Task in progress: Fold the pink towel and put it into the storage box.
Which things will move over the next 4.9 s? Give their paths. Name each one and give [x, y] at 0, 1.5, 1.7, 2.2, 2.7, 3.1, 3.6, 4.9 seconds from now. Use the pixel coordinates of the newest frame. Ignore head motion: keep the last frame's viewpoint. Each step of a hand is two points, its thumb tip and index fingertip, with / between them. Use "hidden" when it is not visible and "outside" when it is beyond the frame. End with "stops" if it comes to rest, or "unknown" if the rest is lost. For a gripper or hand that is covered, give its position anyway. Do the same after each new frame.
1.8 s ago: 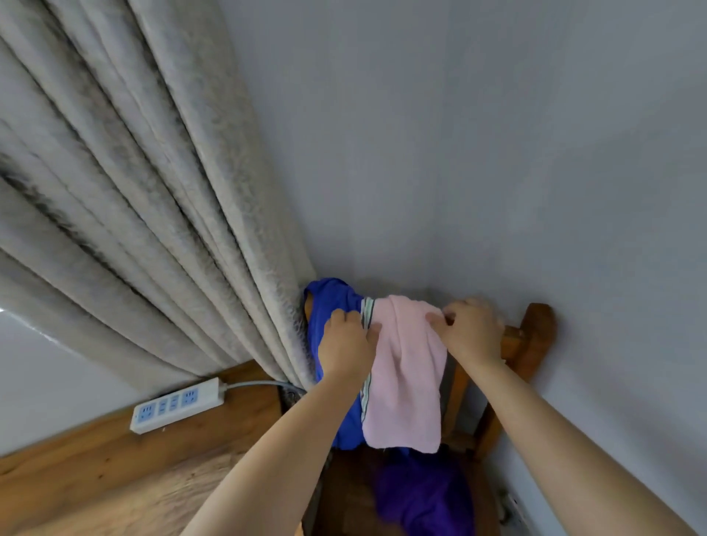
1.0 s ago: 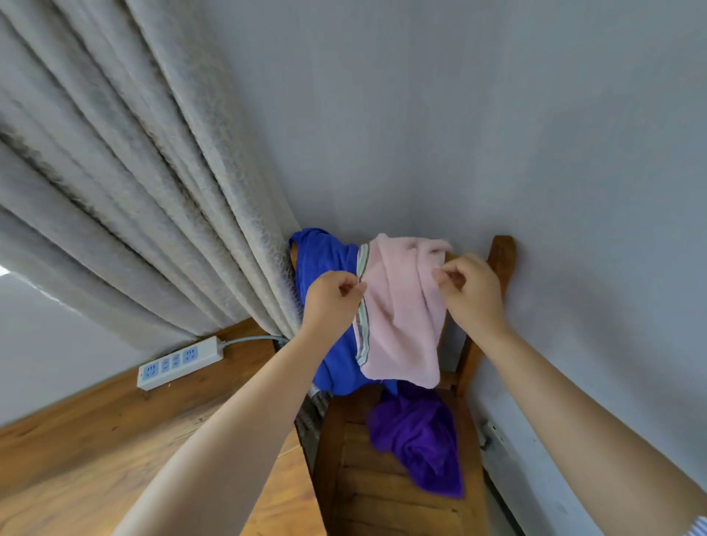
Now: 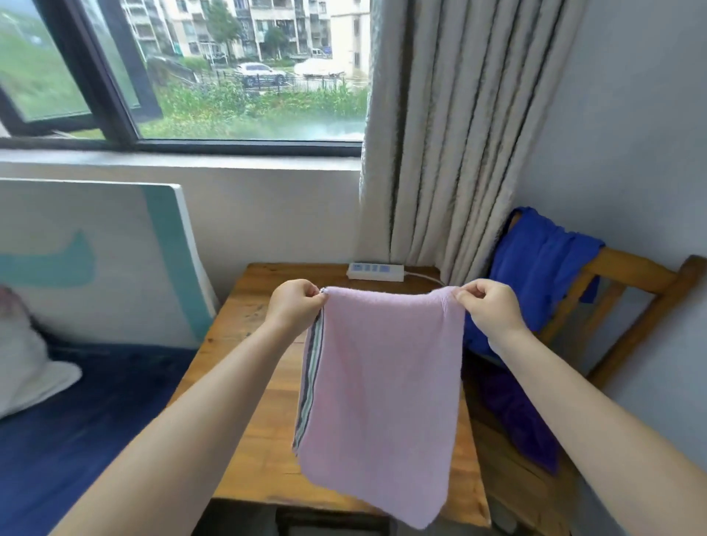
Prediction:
pink towel with striped edges: [381, 396] [314, 341] [312, 342] [304, 341] [300, 365] [293, 361] [284, 354] [295, 363]
left hand: [322, 290]/[318, 305] [254, 353]/[255, 357] [263, 344]/[254, 349] [227, 362]/[228, 363] [235, 365]/[237, 364] [232, 358]/[237, 362] [223, 366]/[227, 370] [226, 368]/[230, 368]
right hand: [456, 288]/[452, 294] [302, 357]/[300, 362] [321, 348]/[330, 352] [338, 355]/[338, 366] [336, 381]/[340, 387] [329, 350]/[325, 354] [304, 346]/[318, 346] [337, 387]/[338, 397]

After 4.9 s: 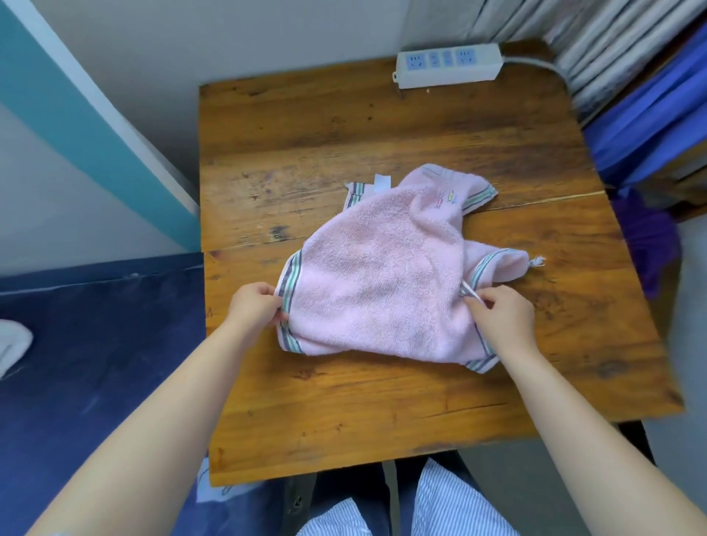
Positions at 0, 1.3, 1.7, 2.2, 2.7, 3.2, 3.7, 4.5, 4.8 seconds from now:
pink towel with striped edges: [387, 274] outside [361, 239] [366, 307] [376, 333] [376, 331] [374, 312] [374, 292] [375, 294]
right hand: [470, 299]/[471, 310] outside [494, 251]/[495, 262] [497, 379]/[502, 381] [457, 266]/[464, 284] [437, 260]/[446, 260] [423, 198]/[414, 198] [430, 199]/[437, 201] [446, 188]/[449, 185]

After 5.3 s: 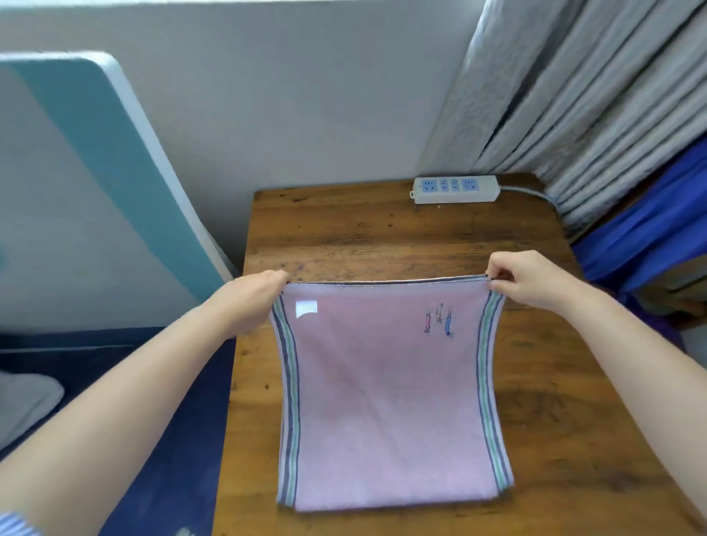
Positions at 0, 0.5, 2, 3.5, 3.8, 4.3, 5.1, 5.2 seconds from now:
pink towel with striped edges: [391, 392] [392, 219] [401, 427] [391, 366] [390, 364] [392, 364] [389, 372] [389, 374]
left hand: [263, 290]/[282, 283] [189, 196]/[205, 180] [257, 303]/[257, 315] [337, 290]/[329, 296] [325, 271]/[306, 259] [344, 319]/[326, 292] [291, 458]/[281, 443] [285, 455]/[284, 445]
right hand: [487, 285]/[491, 285] [592, 200]/[564, 188] [582, 261]/[555, 273] [402, 291]/[399, 275] [412, 293]/[408, 275] [431, 305]/[430, 281] [507, 439]/[504, 431] [515, 442]/[508, 437]

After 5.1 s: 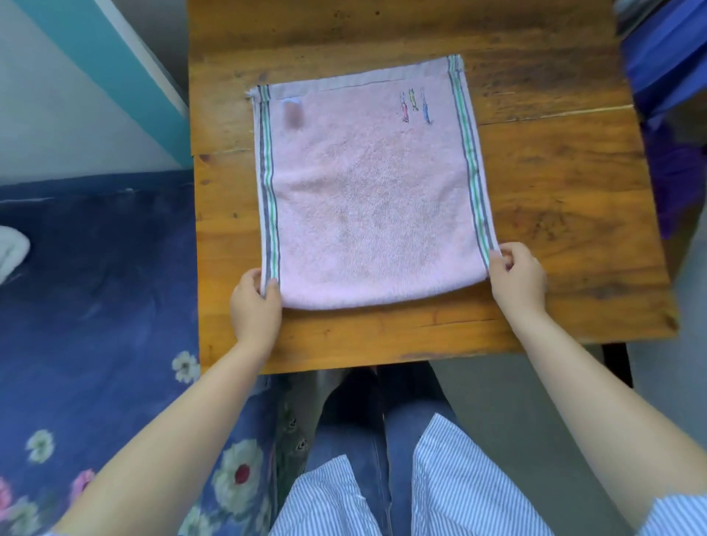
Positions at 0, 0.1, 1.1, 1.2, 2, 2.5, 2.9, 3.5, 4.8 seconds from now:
pink towel with striped edges: [371, 188] [371, 188] [371, 204] [372, 205] [377, 276] [380, 238] stops
left hand: [268, 277]/[257, 267] [259, 274]/[261, 268] [332, 329]/[308, 275] [331, 329]/[310, 280] [261, 352]/[272, 357] [269, 202]/[267, 203] [258, 186]/[265, 195] [268, 182]/[250, 169] [351, 266]/[328, 247]
right hand: [498, 251]/[495, 248] [506, 253]/[499, 253] [422, 297]/[429, 266] [433, 309]/[441, 277] [488, 316]/[489, 313] [494, 194]/[497, 211] [487, 167]/[473, 171] [486, 180]/[492, 150] [420, 269]/[426, 252]

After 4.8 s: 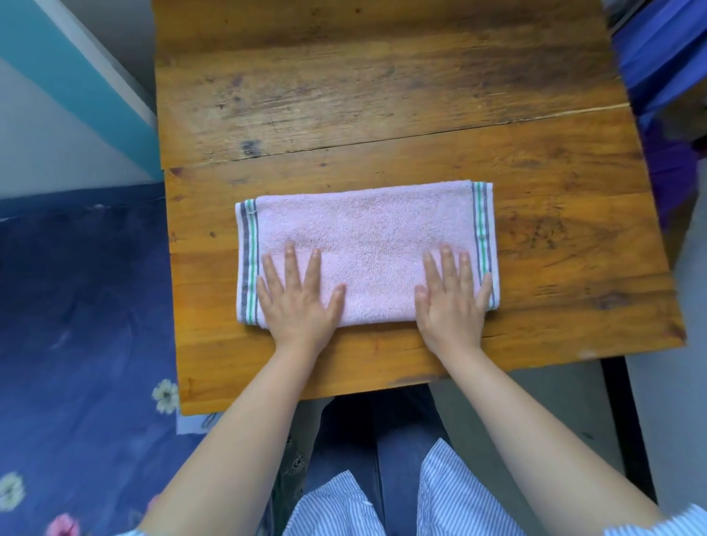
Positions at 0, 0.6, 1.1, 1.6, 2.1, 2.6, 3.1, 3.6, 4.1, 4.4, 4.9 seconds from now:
pink towel with striped edges: [367, 254] [371, 253] [409, 266] [465, 227] [489, 211] [454, 245] [456, 246] [446, 253] [444, 252] [441, 259] [448, 260]
left hand: [340, 286]/[315, 264] [368, 247]/[346, 221] [468, 202]/[474, 169] [501, 124]/[509, 118] [468, 115]/[480, 116] [346, 276]/[368, 257] [392, 263]/[397, 236] [434, 251]/[425, 206] [406, 254]/[385, 224] [383, 264]/[349, 240] [381, 274]/[352, 259]
right hand: [415, 288]/[420, 267] [457, 289]/[492, 282] [491, 284]/[488, 269] [575, 169]/[561, 165] [578, 176]/[572, 160] [469, 347]/[461, 321] [482, 308]/[470, 299] [462, 232]/[467, 218] [464, 219]/[467, 190] [407, 196]/[393, 172] [430, 206]/[410, 174]

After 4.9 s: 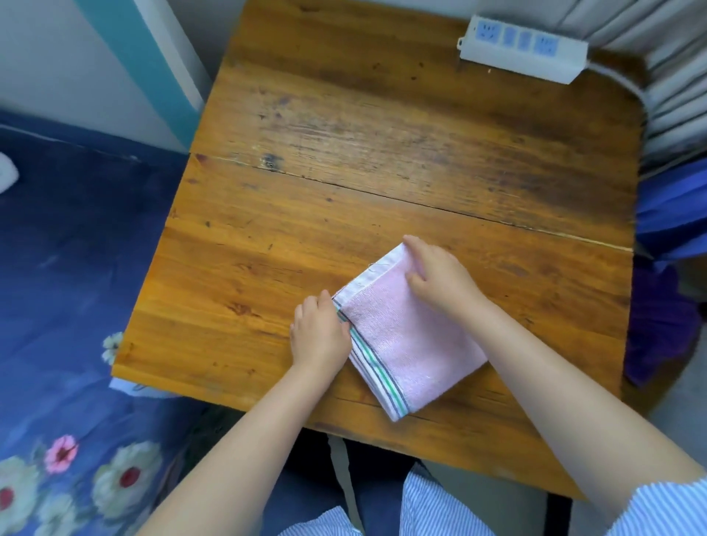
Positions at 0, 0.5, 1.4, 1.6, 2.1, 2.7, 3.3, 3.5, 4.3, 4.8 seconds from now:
pink towel with striped edges: [407, 329] [360, 350] hidden hidden hidden hidden outside outside outside outside
left hand: [341, 318]/[322, 292] [283, 356]/[281, 355] unknown
right hand: [408, 274]/[403, 237] [369, 304]/[377, 291] unknown

